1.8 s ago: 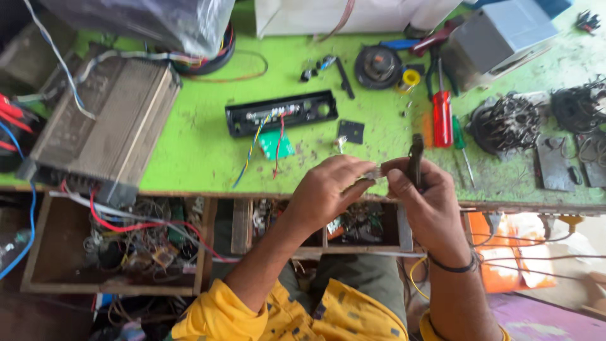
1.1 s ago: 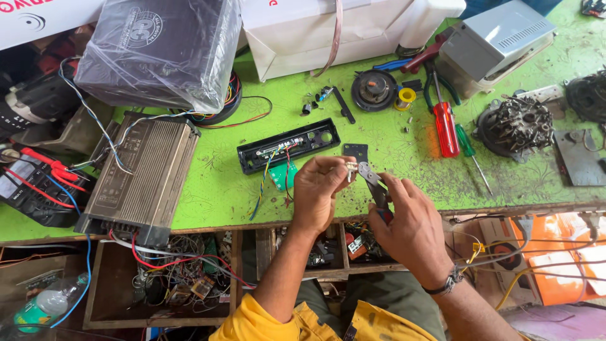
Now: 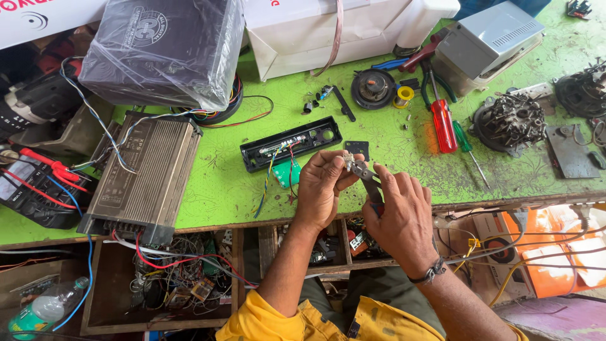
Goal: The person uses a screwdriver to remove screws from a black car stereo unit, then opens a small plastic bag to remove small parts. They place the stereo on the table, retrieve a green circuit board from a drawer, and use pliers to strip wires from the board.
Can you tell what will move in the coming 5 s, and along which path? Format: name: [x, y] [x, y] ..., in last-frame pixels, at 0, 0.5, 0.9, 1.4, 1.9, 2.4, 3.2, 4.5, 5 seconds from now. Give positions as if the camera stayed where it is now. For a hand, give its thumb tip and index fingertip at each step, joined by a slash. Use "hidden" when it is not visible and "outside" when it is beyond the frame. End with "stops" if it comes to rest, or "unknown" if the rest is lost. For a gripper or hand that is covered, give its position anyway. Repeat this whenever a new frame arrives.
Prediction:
wire stripper pliers with red and black handles: [373, 191] [374, 193] [372, 193] [371, 191] [369, 193] [369, 194] [368, 195] [411, 186] [420, 166]
small metal potentiometer: [348, 161] [349, 164] [348, 164] [347, 163] [345, 162] [344, 162] [344, 161] hidden [378, 165]
left hand: [339, 160]/[345, 154] [338, 160]/[342, 156] [338, 161]/[340, 160] [337, 160]/[339, 159] [338, 163]/[342, 159] [338, 162]/[342, 160] [338, 163]/[342, 159] [358, 167]/[360, 162] [383, 168]/[376, 160]
right hand: [368, 202]/[377, 165] [369, 202]/[378, 163] [368, 203]/[377, 164] [366, 199]/[376, 164] [362, 201]/[372, 169] [362, 201]/[372, 169] [360, 202]/[370, 170] [398, 195]/[416, 164] [378, 181]/[386, 156]

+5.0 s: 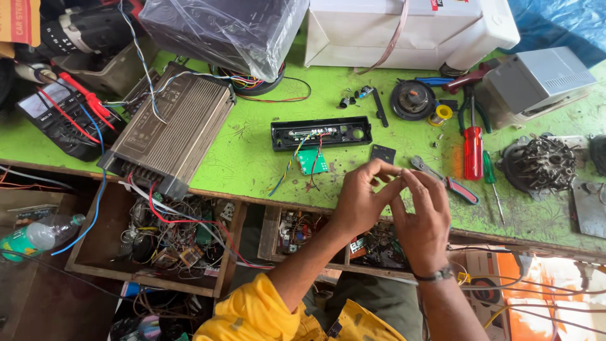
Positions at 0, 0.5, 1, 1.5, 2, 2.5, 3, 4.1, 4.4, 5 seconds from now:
small metal potentiometer: [400, 176] [404, 172] [410, 176] [371, 169] [370, 171] [371, 169] [372, 168] [368, 170] [366, 170] [369, 175]
small green circuit board: [312, 161] [313, 157] [320, 169] [353, 171] [361, 178] [362, 177] [364, 178] [361, 178] [359, 172] [352, 177]
left hand: [404, 180]/[399, 171] [321, 180]/[318, 163] [320, 180]/[320, 163] [344, 159]/[360, 156] [349, 167]/[359, 169] [351, 167]/[360, 167] [354, 169]/[363, 169] [361, 177]/[366, 169] [359, 176]/[365, 163] [365, 178]/[365, 173]
right hand: [395, 192]/[411, 169] [398, 181]/[406, 168] [401, 181]/[413, 165] [371, 177]/[377, 160] [372, 178]/[379, 163] [372, 176]/[378, 163] [375, 176]/[380, 163] [369, 178]/[377, 169] [370, 179]/[376, 167] [371, 184]/[371, 170]

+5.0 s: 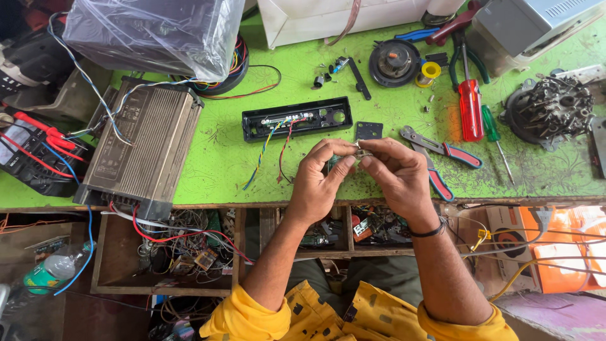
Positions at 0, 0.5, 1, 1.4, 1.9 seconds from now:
left hand: [354, 158]/[354, 151] [351, 157]/[353, 154] [350, 156]/[352, 152] [349, 155]/[353, 151] [313, 136]/[340, 147]

